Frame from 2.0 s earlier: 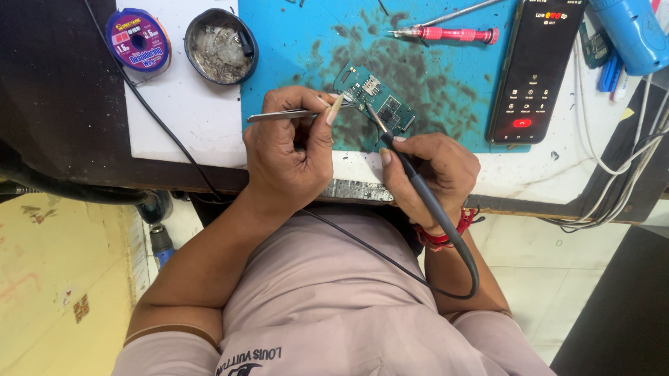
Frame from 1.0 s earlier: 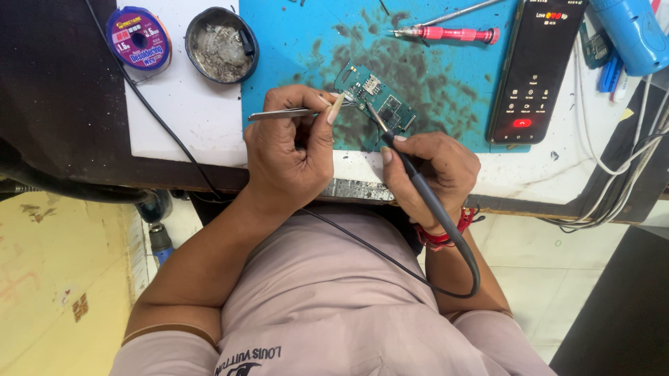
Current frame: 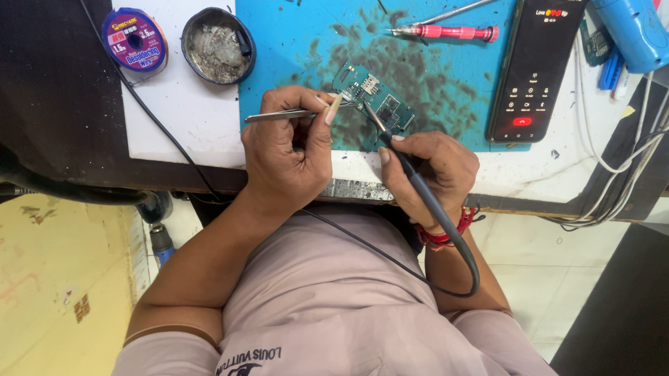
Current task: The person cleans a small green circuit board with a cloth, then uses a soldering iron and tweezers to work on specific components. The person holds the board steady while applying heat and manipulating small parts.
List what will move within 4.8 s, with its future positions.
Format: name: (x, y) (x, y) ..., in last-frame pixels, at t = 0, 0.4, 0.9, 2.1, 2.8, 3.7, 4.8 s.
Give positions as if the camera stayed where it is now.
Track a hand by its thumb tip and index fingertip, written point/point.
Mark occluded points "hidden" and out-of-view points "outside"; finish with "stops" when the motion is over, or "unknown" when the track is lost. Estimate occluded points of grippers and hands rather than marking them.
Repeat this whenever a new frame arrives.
small green circuit board: (373, 96) (373, 96) (373, 96) (373, 96) (376, 96) (382, 108) (382, 107)
metal tweezers: (297, 113) (297, 114) (297, 113) (299, 113) (292, 112) (311, 119) (321, 127)
grey soldering iron: (411, 172) (411, 173) (410, 173) (411, 173) (419, 145) (426, 177) (423, 174)
left hand: (329, 108)/(314, 100) (329, 109)/(314, 101) (330, 108)/(315, 100) (330, 108)/(315, 100) (327, 110)/(312, 100) (344, 116)/(328, 108) (350, 120)/(336, 115)
right hand: (385, 149)/(400, 142) (386, 149)/(399, 142) (385, 149)/(398, 142) (385, 150)/(399, 143) (384, 129)/(415, 95) (412, 152)/(421, 133) (402, 149)/(410, 146)

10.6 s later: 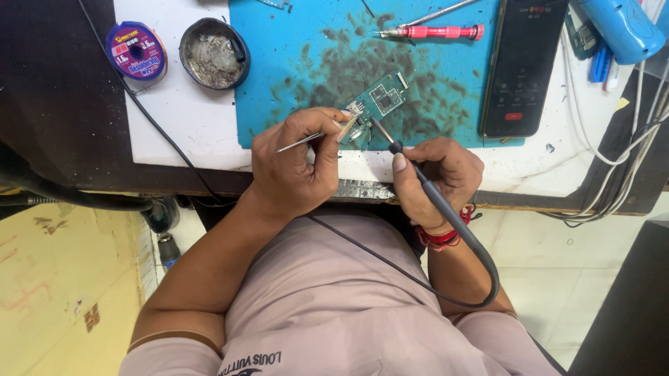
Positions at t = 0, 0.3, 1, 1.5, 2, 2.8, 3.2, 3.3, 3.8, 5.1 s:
grey soldering iron: (422, 179) (420, 181) (419, 181) (419, 181) (420, 181) (418, 181) (418, 181) (417, 181) (418, 181) (396, 124)
left hand: (342, 127)/(330, 123) (344, 128)/(331, 122) (343, 126)/(331, 123) (343, 127)/(331, 123) (344, 127)/(331, 124) (344, 128)/(331, 124) (343, 127)/(331, 124) (343, 127)/(331, 124) (343, 127)/(331, 124) outside
right hand: (401, 155)/(413, 155) (398, 156)/(409, 156) (398, 156)/(409, 157) (397, 155)/(408, 156) (399, 156)/(410, 157) (397, 156)/(408, 158) (397, 156)/(408, 158) (396, 156)/(407, 157) (396, 157)/(407, 157) (380, 112)/(387, 73)

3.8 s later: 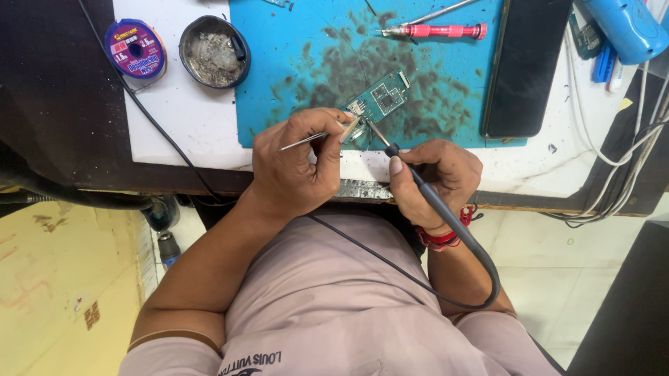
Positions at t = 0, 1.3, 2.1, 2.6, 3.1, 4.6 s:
small green circuit board: (372, 104) (362, 96) (353, 104) (358, 109) stops
metal tweezers: (320, 134) hidden hidden (293, 139) (290, 142) (300, 139)
grey soldering iron: (419, 181) (397, 123) (390, 135) (417, 165) (406, 173) (404, 174)
left hand: (344, 126)/(332, 123) outside (357, 373)/(378, 365) (318, 130)/(312, 99) (319, 131)/(315, 117) (330, 125)/(325, 115)
right hand: (398, 156)/(408, 157) (382, 111)/(389, 72) (352, 124)/(379, 89) (402, 145)/(410, 125) (380, 148)/(393, 144) (380, 149)/(391, 146)

